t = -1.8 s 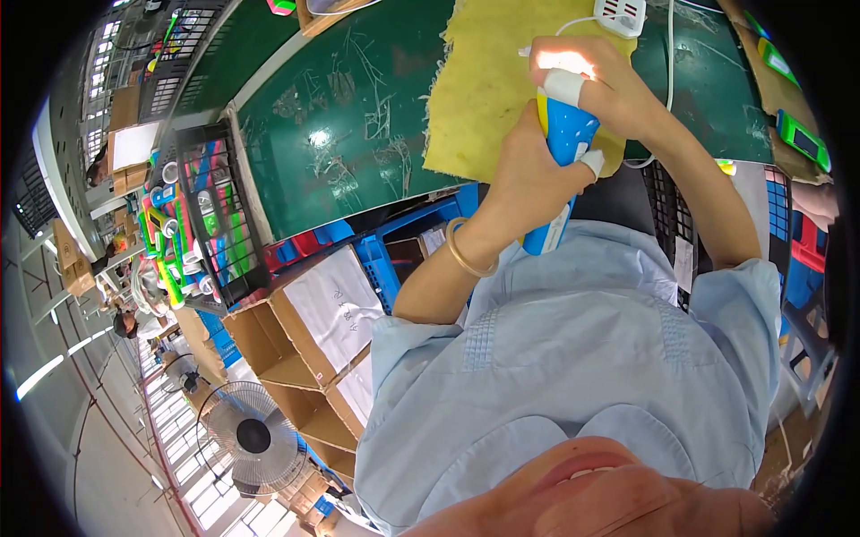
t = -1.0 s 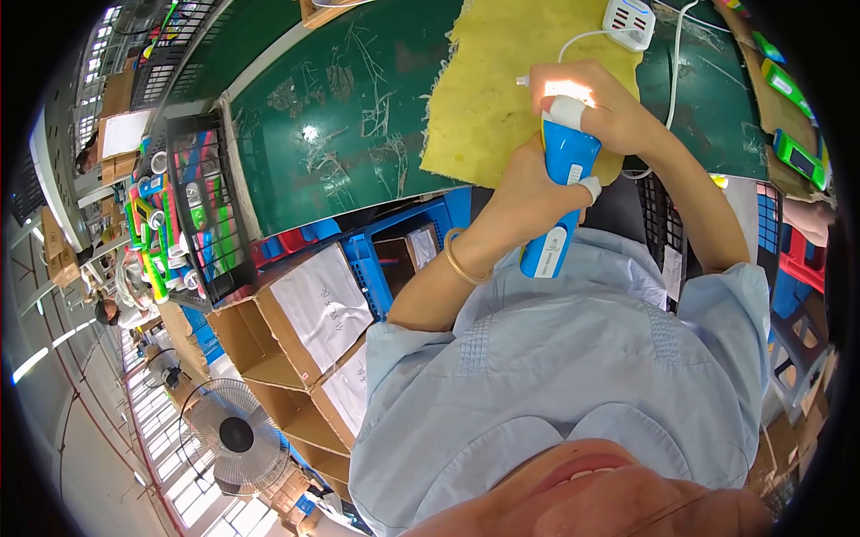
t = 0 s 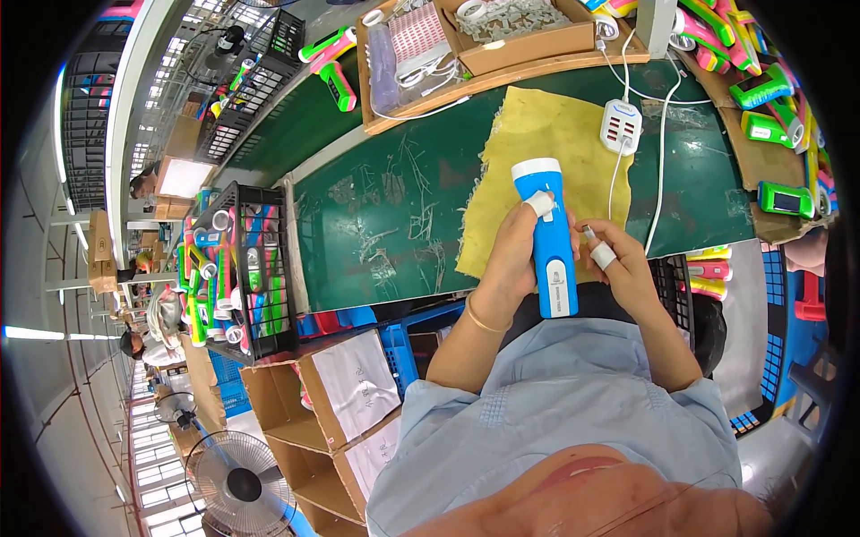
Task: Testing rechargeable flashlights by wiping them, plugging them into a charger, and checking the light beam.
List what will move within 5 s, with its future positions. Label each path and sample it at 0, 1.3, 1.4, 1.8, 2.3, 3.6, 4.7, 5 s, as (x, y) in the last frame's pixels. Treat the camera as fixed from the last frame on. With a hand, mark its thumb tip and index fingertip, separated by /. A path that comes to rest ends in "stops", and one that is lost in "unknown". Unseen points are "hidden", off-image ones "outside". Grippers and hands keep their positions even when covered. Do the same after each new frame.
blue and yellow flashlight: (550, 238) (546, 242) (556, 247) (564, 270) (561, 267) (541, 235) (672, 312) (658, 294)
white charging cable: (611, 191) (592, 168) (594, 186) (595, 188) (582, 167) (587, 175) (584, 214) (584, 214)
left hand: (541, 192)/(565, 196) (568, 221)/(566, 209) (571, 221)/(575, 206) (579, 240)/(587, 223) (582, 272)/(558, 238) (548, 198)/(562, 193) (693, 321)/(692, 299) (680, 306)/(670, 268)
right hand: (594, 243)/(578, 231) (596, 204)/(579, 191) (590, 239)/(579, 226) (580, 251)/(577, 236) (553, 208)/(564, 209) (586, 216)/(576, 209) (664, 335)/(647, 314) (660, 322)/(655, 302)

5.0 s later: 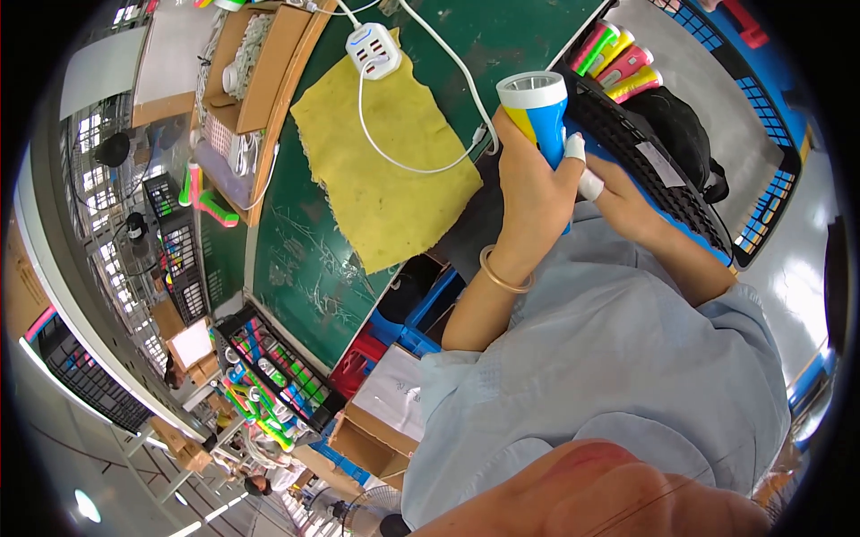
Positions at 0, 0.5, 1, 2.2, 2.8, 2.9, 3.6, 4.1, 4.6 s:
blue and yellow flashlight: (544, 148) (509, 165) (400, 222) (390, 226) (406, 220) (407, 218) (413, 196) (672, 75) hidden
white charging cable: (391, 160) (391, 160) (391, 160) (386, 157) (379, 132) (380, 131) (403, 162) stops
left hand: (575, 139)/(529, 114) (516, 189)/(490, 153) (386, 196)/(394, 167) (339, 206)/(368, 175) (359, 197)/(387, 163) (361, 195)/(389, 161) (399, 181)/(399, 152) (290, 199)/(279, 188) (220, 199)/(232, 207)
right hand: (572, 171)/(558, 153) (506, 119)/(507, 119) (505, 135)/(509, 162) (473, 172)/(465, 168) (466, 168)/(440, 154) (467, 169)/(441, 155) (465, 232)/(452, 210) (656, 75)/(651, 75) (595, 148)/(590, 150)

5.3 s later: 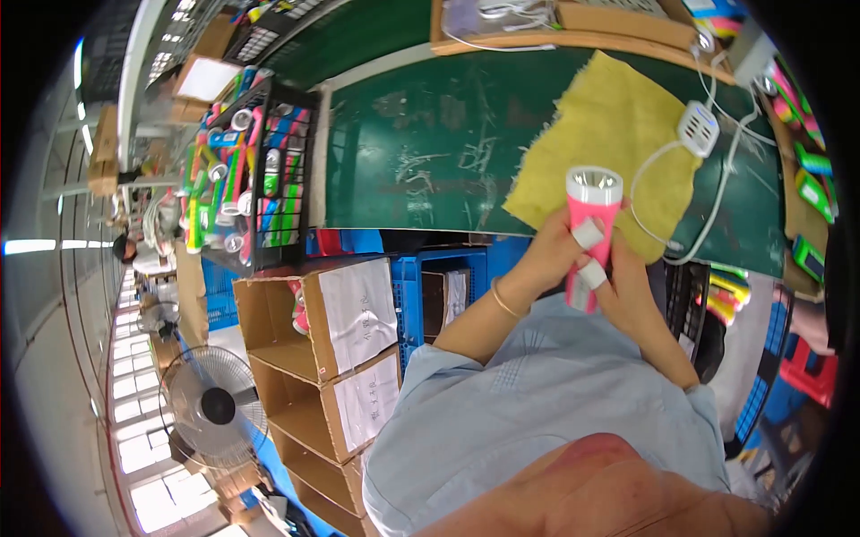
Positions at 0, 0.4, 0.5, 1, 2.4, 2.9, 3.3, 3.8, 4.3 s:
pink and green flashlight: (589, 239) (590, 176) (595, 175) (577, 147) (592, 155) (588, 163) (576, 180) (592, 197) (597, 204)
white charging cable: (633, 195) (631, 190) (632, 190) (633, 181) (655, 179) (656, 171) (664, 182) (662, 170) (663, 169)
left hand: (595, 213)/(607, 199) (597, 137)/(613, 134) (596, 130)/(615, 133) (588, 133)/(584, 115) (551, 129)/(600, 124) (515, 144)/(588, 129) (582, 158)/(589, 135) (614, 182)/(601, 170) (620, 193)/(605, 178)
right hand: (589, 256)/(599, 237) (666, 257)/(672, 236) (665, 262)/(669, 244) (674, 255)/(677, 235) (612, 263)/(609, 235) (583, 228)/(608, 192) (635, 227)/(627, 237) (644, 211)/(638, 224) (644, 215)/(639, 221)

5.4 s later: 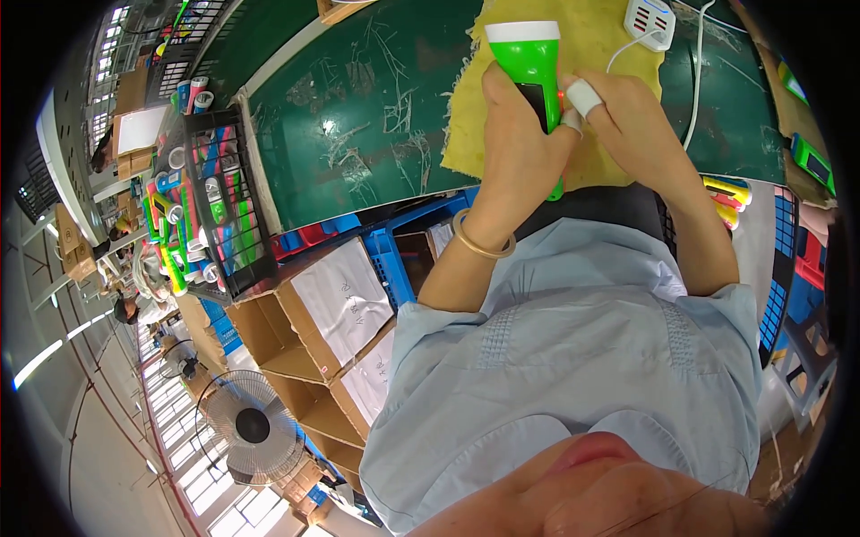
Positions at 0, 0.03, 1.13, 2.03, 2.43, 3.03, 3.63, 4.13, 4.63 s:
pink and green flashlight: (535, 107) (534, 108) (507, 91) (387, 79) (415, 79) (759, 70) (756, 62) stops
pink and yellow flashlight: hidden hidden hidden hidden hidden hidden outside (595, 27) (522, 93)
white charging cable: (615, 55) (618, 57) (607, 65) (613, 76) (599, 74) (733, 118) (683, 119) (661, 98) (634, 75)
left hand: (571, 124)/(522, 76) (572, 121)/(523, 74) (388, 39)/(481, 31) (267, 68)/(305, 44) (286, 61)/(365, 26) (300, 20)/(278, 17) outside (483, 18)/outside (524, 50)/(531, 40)
right hand: (585, 109)/(572, 105) (583, 106)/(571, 104) (527, 122)/(510, 114) (553, 91)/(533, 90) (508, 118)/(490, 96) unknown

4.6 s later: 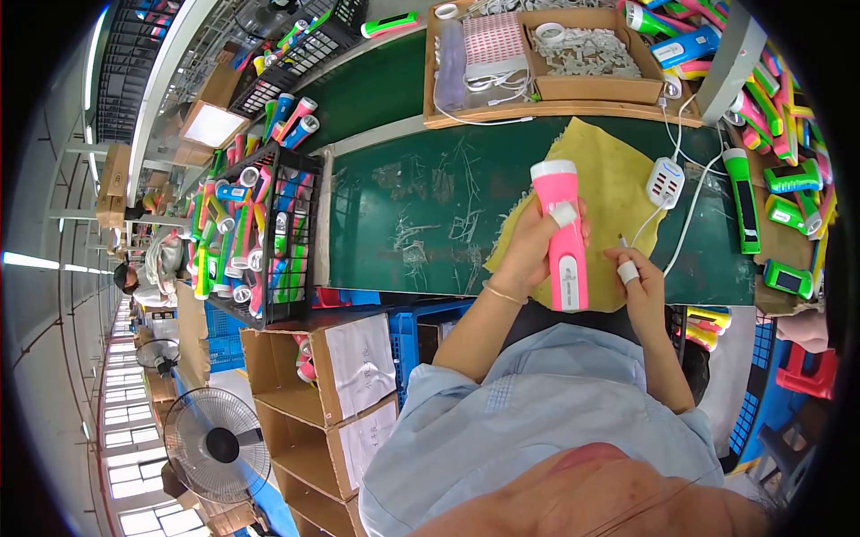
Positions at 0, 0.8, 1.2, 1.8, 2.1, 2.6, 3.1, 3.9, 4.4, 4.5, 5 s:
pink and yellow flashlight: (562, 235) (566, 215) (564, 219) (571, 234) (570, 243) (565, 236) (560, 229) (553, 262) (569, 265) (570, 260) (566, 256)
white charging cable: (641, 227) (637, 232) (637, 234) (623, 218) (625, 215) (629, 221) (638, 247) (641, 233) (636, 231) (631, 233) (634, 226)
left hand: (572, 206)/(577, 196) (581, 192)/(577, 182) (582, 189)/(577, 187) (569, 184)/(580, 181) (571, 196)/(580, 193) (552, 196)/(573, 204) (525, 196)/(564, 191) (575, 261)/(567, 241) (585, 272)/(566, 215) (589, 275)/(562, 205) (590, 265)/(567, 218)
right hand: (619, 260)/(606, 256) (629, 275)/(617, 267) (635, 279)/(623, 265) (617, 250)/(614, 240) (603, 253)/(598, 243) (612, 276)/(605, 270) (579, 326)/(580, 304) (622, 280)/(614, 281) (622, 275)/(613, 285) (623, 274)/(613, 286) (597, 261)/(598, 267)

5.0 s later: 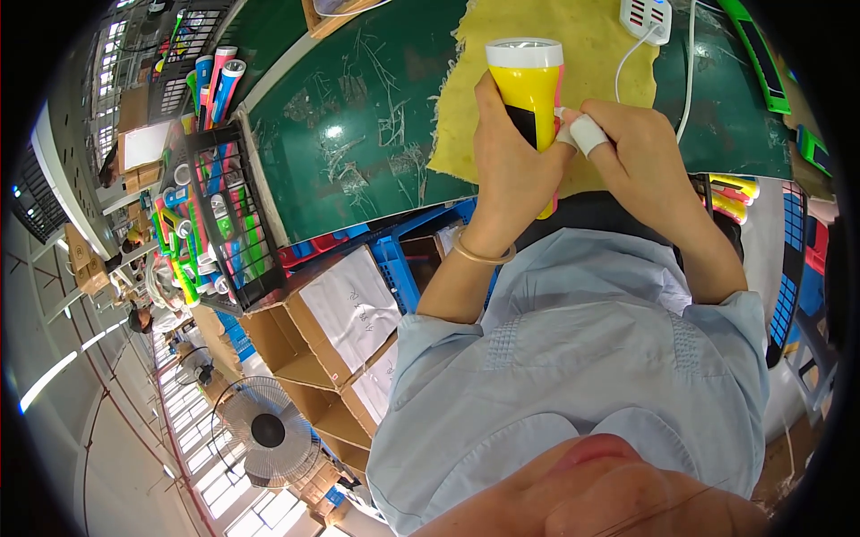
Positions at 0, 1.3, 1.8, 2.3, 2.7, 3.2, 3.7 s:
pink and yellow flashlight: (532, 128) (546, 132) (558, 183) (548, 174) (540, 189) (548, 186) (545, 194)
white charging cable: (619, 70) (586, 55) (595, 40) (611, 42) (609, 45) (583, 65) (618, 44)
left hand: (571, 133)/(517, 76) (557, 156)/(520, 89) (588, 187)/(556, 135) (581, 186)/(561, 138) (588, 187)/(580, 166) (562, 125)/(566, 107) (574, 145)/(581, 126)
right hand: (577, 127)/(582, 135) (574, 94)/(540, 64) (568, 83)/(564, 89) (580, 89)/(552, 80) (598, 148)/(546, 92) (605, 118)/(578, 47) (591, 120)/(560, 92)

